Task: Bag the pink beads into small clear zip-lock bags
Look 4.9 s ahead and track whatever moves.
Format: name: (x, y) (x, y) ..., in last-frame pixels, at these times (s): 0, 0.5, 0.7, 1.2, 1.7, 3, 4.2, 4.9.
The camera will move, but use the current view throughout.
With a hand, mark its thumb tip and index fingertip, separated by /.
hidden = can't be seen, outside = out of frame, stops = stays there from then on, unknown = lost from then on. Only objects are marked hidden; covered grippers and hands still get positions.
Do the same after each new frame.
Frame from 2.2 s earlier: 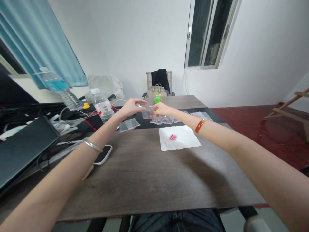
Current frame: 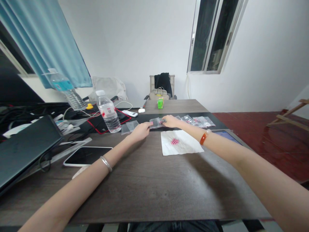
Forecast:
small clear zip-lock bag: (133, 126) (136, 123) (144, 117) (170, 116) (167, 122) (171, 139) (169, 141) (168, 141)
left hand: (150, 130)/(154, 127) (136, 126)/(136, 128) (144, 120)/(145, 122) (166, 119)/(169, 111) (167, 128)/(169, 114) (173, 144)/(170, 125) (172, 143)/(170, 129) (172, 143)/(169, 129)
right hand: (162, 125)/(161, 122) (166, 125)/(163, 124) (165, 120)/(164, 125) (168, 118)/(168, 126) (169, 125)/(170, 131) (167, 135)/(166, 140) (178, 141)/(174, 142) (179, 139)/(178, 140)

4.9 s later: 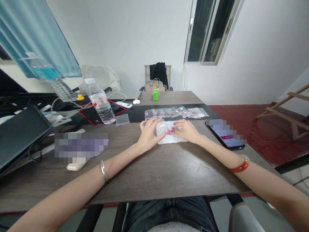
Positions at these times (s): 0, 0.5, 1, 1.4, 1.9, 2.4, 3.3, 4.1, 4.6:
right hand: (173, 129)/(172, 130) (173, 125)/(167, 122) (172, 132)/(169, 130) (176, 127)/(174, 126) (171, 126)/(166, 124) (171, 130)/(169, 129) (173, 131)/(174, 135) (171, 128)/(165, 122) (169, 134)/(167, 136)

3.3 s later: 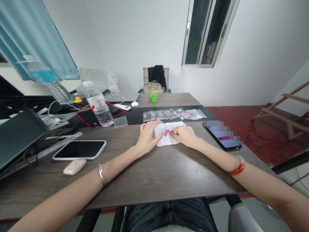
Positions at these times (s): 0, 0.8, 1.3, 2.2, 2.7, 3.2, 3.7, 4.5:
right hand: (171, 133)/(172, 136) (169, 129)/(163, 124) (167, 136)/(166, 137) (171, 126)/(169, 125) (170, 127)/(167, 125) (165, 137)/(159, 135) (170, 126)/(166, 125) (168, 127)/(166, 125)

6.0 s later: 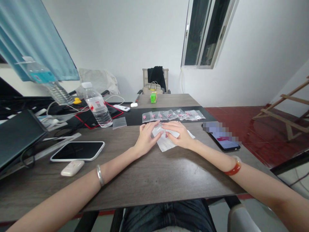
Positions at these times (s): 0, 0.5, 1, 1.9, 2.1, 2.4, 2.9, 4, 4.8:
small clear zip-lock bag: (157, 131) (158, 131) (156, 130) (158, 130) (158, 130) (158, 130) (160, 132) (159, 137) (159, 138)
bunch of pink beads: (167, 135) (168, 134) (169, 134) (168, 133) (169, 133) (169, 133) (167, 132) (155, 145) (158, 149)
left hand: (162, 133)/(161, 122) (163, 135)/(162, 122) (161, 132)/(160, 121) (161, 132)/(160, 121) (161, 133)/(161, 121) (162, 133)/(161, 122) (164, 135)/(163, 123) (158, 126)/(156, 127) (158, 126)/(157, 134)
right hand: (167, 133)/(160, 129) (165, 132)/(161, 132) (166, 140)/(163, 130) (170, 131)/(169, 134) (172, 132)/(169, 133) (172, 132)/(170, 132) (168, 129)/(165, 128) (165, 130)/(164, 126) (165, 130)/(164, 126)

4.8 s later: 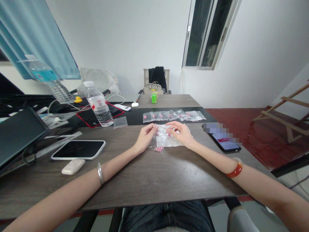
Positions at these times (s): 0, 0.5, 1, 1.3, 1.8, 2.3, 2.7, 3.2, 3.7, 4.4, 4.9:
small clear zip-lock bag: (160, 139) (160, 140) (158, 145) (159, 145) (159, 147) (161, 144) (160, 143) (160, 144) (156, 144) (136, 98) (139, 118)
bunch of pink beads: (159, 149) (160, 150) (158, 152) (158, 153) (157, 153) (158, 152) (156, 152) (157, 152) (150, 153) (138, 126) (136, 120)
left hand: (159, 126)/(158, 134) (160, 127)/(159, 134) (165, 132)/(164, 136) (165, 133)/(165, 137) (165, 134)/(165, 138) (164, 132)/(164, 136) (160, 129)/(158, 134) (163, 130)/(162, 135) (162, 130)/(162, 134) (134, 103)/(138, 103) (127, 126)/(136, 122)
right hand: (166, 130)/(165, 126) (167, 130)/(166, 127) (164, 133)/(167, 139) (164, 134)/(167, 139) (164, 136)/(166, 140) (164, 134)/(167, 139) (163, 134)/(170, 140) (164, 134)/(172, 141) (161, 133)/(166, 139) (144, 104)/(141, 104) (145, 121)/(145, 125)

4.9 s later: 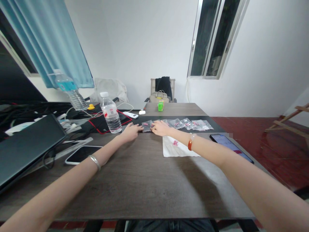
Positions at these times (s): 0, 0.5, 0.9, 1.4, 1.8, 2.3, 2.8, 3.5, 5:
small clear zip-lock bag: (133, 130) (137, 131) (140, 131) (166, 137) (168, 141) (169, 138) (169, 136) (171, 137) (173, 146)
right hand: (152, 129)/(152, 132) (158, 127)/(152, 126) (167, 137)/(161, 137) (170, 141)/(172, 149) (171, 146)/(171, 149) (173, 141)/(174, 145) (172, 141)/(172, 145) (172, 141)/(172, 147) (175, 142)/(175, 147)

